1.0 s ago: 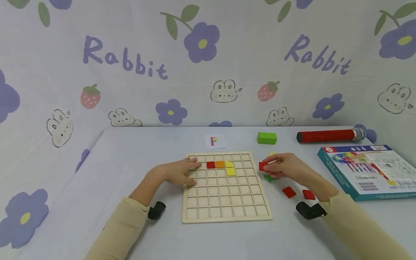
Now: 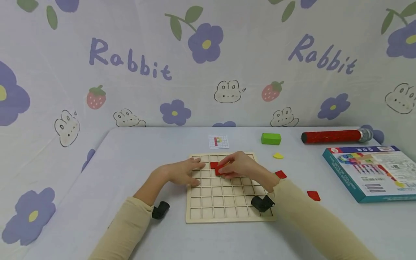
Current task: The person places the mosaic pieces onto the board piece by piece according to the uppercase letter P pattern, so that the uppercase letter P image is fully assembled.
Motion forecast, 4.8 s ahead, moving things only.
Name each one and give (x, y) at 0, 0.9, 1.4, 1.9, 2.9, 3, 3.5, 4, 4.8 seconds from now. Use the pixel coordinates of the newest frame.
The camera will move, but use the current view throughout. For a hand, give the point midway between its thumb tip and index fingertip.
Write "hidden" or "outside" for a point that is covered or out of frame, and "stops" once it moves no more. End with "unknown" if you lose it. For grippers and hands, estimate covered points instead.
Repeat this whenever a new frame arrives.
red square tile: (314, 196) (314, 196) (314, 196) (314, 196) (314, 196) (314, 196) (313, 195) (314, 193) (286, 182)
right hand: (221, 165) (222, 161) (248, 154) (278, 156) (302, 182) (302, 184) (301, 186) (300, 186) (280, 176)

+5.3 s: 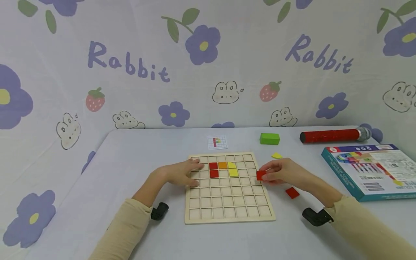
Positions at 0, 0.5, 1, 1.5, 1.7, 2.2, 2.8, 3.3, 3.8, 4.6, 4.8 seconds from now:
red square tile: (261, 176) (240, 177) (226, 179) (217, 181) stops
right hand: (259, 170) (241, 171) (227, 173) (219, 174) (218, 175) (221, 171) (246, 159) (269, 163) (282, 175) (283, 184) (285, 182)

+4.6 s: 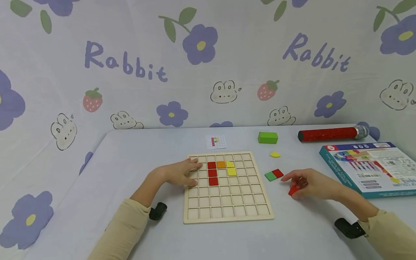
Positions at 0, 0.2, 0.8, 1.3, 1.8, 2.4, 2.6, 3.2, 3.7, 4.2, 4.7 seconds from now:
red square tile: (294, 190) (293, 185) (280, 180) (257, 183) (238, 189) (219, 190) (217, 189) stops
right hand: (282, 182) (283, 180) (274, 174) (255, 176) (238, 179) (221, 180) (219, 181) (218, 180) (228, 175) (248, 157) (262, 149)

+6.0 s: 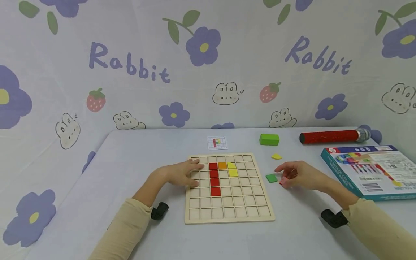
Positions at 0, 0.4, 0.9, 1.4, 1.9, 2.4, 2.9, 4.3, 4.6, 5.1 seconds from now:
red square tile: (283, 181) (285, 174) (272, 181) (251, 191) (233, 194) (221, 200) (218, 201) stops
right hand: (274, 174) (278, 172) (267, 175) (249, 183) (234, 186) (222, 191) (220, 191) (250, 159) (258, 156) (265, 164)

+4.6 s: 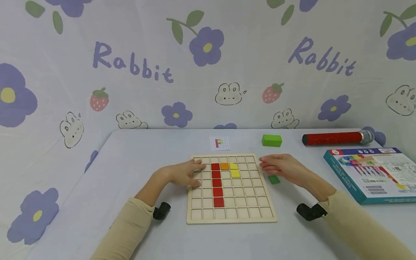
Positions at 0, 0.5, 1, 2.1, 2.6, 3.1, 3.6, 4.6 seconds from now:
green square tile: (274, 180) (274, 180) (274, 181) (264, 173) (243, 177) (231, 180) (226, 183) (226, 183)
right hand: (261, 157) (267, 165) (269, 174) (262, 168) (243, 171) (232, 173) (229, 173) (262, 150)

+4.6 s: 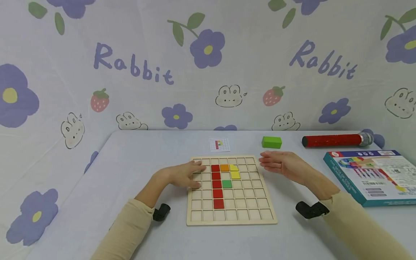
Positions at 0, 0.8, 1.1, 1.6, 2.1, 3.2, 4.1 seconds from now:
yellow quarter-circle tile: (279, 159) (279, 159) (277, 160) (278, 160) (272, 158) (237, 182) (237, 184)
right hand: (263, 151) (278, 148) (274, 153) (272, 154) (270, 156) (237, 175) (240, 171)

